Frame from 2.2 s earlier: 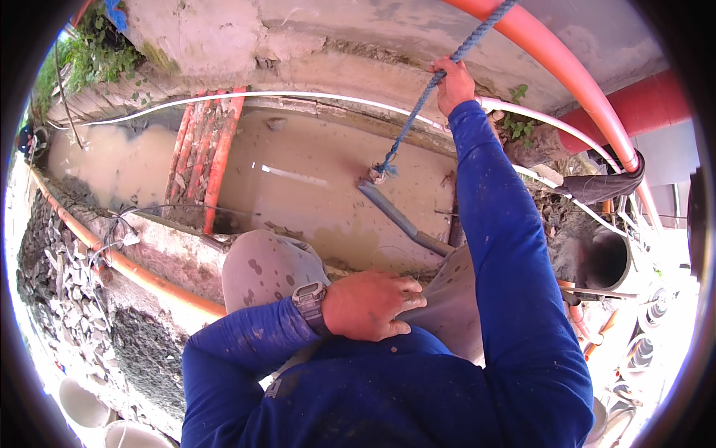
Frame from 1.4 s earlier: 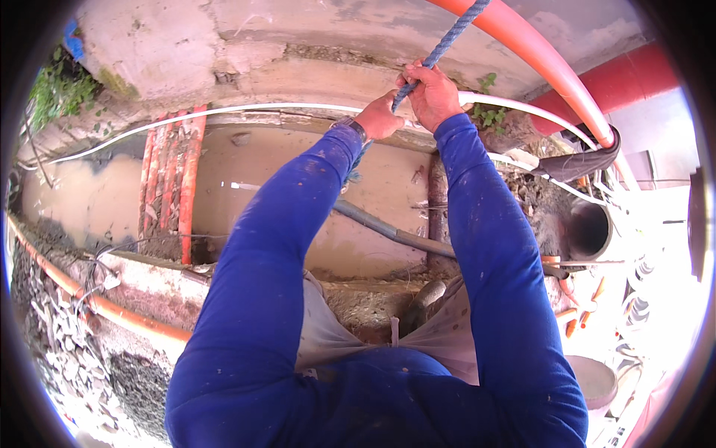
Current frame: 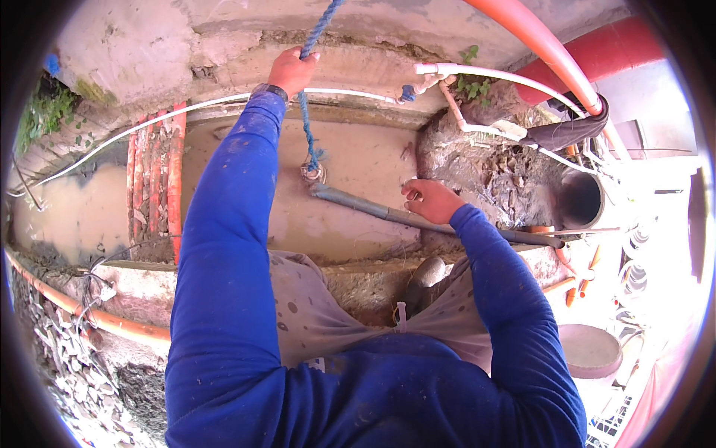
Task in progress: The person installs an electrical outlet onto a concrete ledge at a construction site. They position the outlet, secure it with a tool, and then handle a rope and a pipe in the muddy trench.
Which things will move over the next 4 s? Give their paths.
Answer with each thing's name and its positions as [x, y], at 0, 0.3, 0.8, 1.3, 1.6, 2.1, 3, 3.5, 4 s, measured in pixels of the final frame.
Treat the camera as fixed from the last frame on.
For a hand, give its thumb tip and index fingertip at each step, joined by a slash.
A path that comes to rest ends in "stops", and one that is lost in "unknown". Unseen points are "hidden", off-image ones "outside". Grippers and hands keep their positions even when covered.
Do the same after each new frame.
blue twisted rope: [302, 69] [292, 72] [333, 75] stops
left hand: [317, 55]/[308, 61] [309, 57]/[300, 65] [349, 62]/[341, 66] [347, 60]/[337, 66] [348, 62]/[340, 65] [348, 64]/[341, 63] [351, 64]/[342, 70] stops
right hand: [410, 205]/[408, 195] [408, 205]/[407, 194] [419, 211]/[418, 200] [418, 217]/[416, 207] [415, 220]/[414, 211] [413, 217]/[413, 206] [423, 234]/[422, 223] stops

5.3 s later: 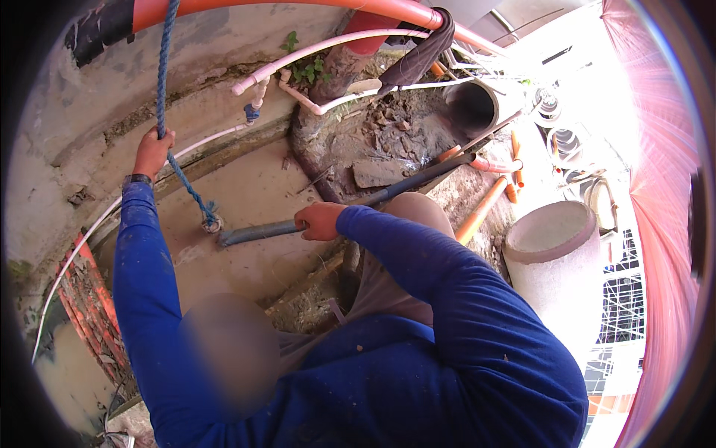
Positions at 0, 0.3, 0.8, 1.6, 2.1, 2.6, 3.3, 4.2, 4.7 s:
blue twisted rope: [161, 125] [160, 125] [167, 134] [168, 137] [167, 140] [173, 138] [179, 99] [184, 98] [177, 103]
left hand: [171, 132]/[168, 138] [172, 133]/[168, 139] [177, 132]/[173, 138] [178, 132]/[175, 136] [178, 132]/[173, 136] [185, 133]/[180, 135] [186, 147]/[175, 135] [248, 299]/[234, 269] [248, 342]/[242, 303]
right hand: [306, 238]/[301, 228] [305, 238]/[300, 227] [309, 237]/[305, 228] [309, 238]/[305, 228] [306, 237]/[304, 227] [230, 152]/[231, 138] [160, 117]/[169, 103] [173, 103]/[178, 96] [160, 128]/[173, 107]

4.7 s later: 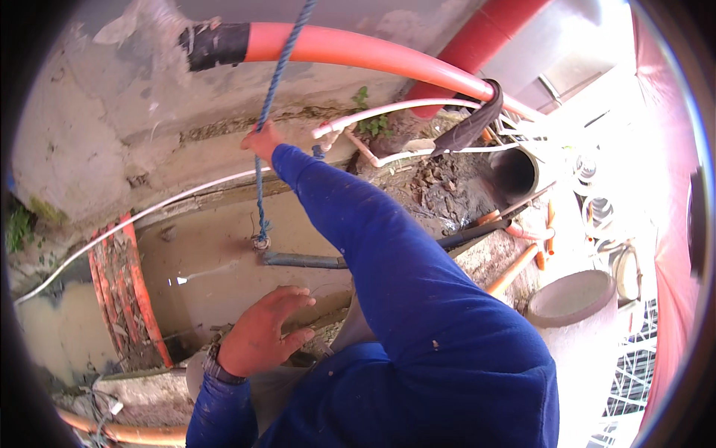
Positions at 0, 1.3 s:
blue twisted rope: [261, 127] [239, 111]
left hand: [308, 335]/[313, 303] [287, 325]/[285, 309]
right hand: [242, 145]/[256, 129] [227, 151]/[243, 123]

